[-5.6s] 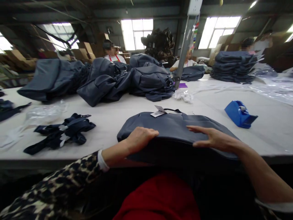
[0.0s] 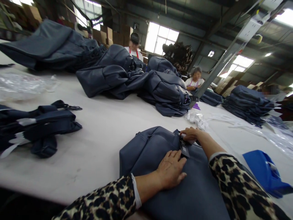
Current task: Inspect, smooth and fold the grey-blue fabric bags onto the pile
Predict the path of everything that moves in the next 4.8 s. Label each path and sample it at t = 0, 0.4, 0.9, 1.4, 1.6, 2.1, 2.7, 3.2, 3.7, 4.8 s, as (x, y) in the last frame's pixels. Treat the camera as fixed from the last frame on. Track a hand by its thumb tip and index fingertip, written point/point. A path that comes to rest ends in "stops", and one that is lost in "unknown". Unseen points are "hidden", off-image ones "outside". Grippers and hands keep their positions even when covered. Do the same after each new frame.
grey-blue fabric bag: (192, 180) (192, 182) (193, 189) (196, 192) (202, 194) (209, 210) outside (195, 194) (215, 211) hidden
left hand: (188, 175)/(188, 160) (189, 163)/(185, 149) (190, 163)/(190, 153) (188, 169)/(190, 156) (188, 177)/(188, 159) (182, 174)/(185, 159) (181, 175)/(184, 161) (183, 176)/(185, 161) (182, 176)/(184, 161) (151, 145)/(151, 140)

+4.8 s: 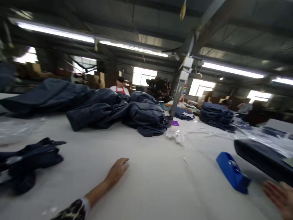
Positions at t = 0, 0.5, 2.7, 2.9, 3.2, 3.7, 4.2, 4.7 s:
grey-blue fabric bag: (268, 160) hidden (273, 176) stops
grey-blue fabric bag: (146, 114) (146, 114) (164, 182) (160, 184) (164, 195) (150, 203) (153, 208) (139, 212)
left hand: (127, 165)/(129, 160) (148, 131)/(150, 128) (158, 148)/(156, 144) (142, 161)/(137, 162) outside/(155, 219) (121, 167)/(127, 157) (112, 158)/(115, 158) (107, 152)/(107, 151)
right hand: (259, 172)/(251, 169) (155, 170)/(153, 172) unknown

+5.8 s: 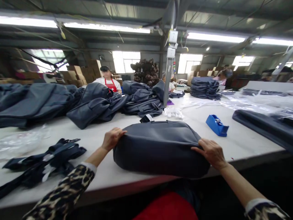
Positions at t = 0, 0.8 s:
grey-blue fabric bag: (160, 149) (163, 141)
left hand: (123, 126)/(118, 132) (142, 149)/(143, 151)
right hand: (195, 143)/(204, 143) (186, 152)/(185, 156)

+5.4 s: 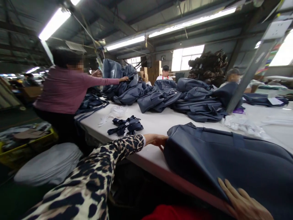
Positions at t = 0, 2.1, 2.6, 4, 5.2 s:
grey-blue fabric bag: (229, 168) (218, 160) (215, 158) (218, 166) (210, 160)
left hand: (172, 143)/(171, 145) (164, 146)/(163, 144) (166, 145)/(164, 141) (190, 160)/(194, 153) (237, 195)/(245, 183)
right hand: (236, 200)/(219, 182) (212, 191)/(215, 181) (182, 154)/(173, 146) (174, 179)/(176, 165) (291, 217)/(284, 197)

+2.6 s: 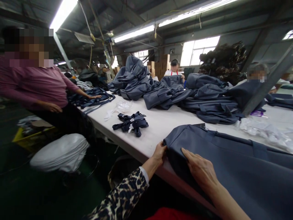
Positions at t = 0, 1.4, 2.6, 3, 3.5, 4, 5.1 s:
grey-blue fabric bag: (231, 168) (233, 176) (223, 169) (242, 178) (242, 176) (238, 172) (253, 164)
left hand: (173, 146)/(170, 141) (200, 165)/(204, 158) (255, 213)/(266, 200) outside/(272, 199) (201, 165)/(199, 150) (201, 160)/(200, 149) (195, 161)/(205, 149)
right hand: (191, 158)/(180, 149) (180, 184)/(183, 169) outside outside/(264, 196) unknown

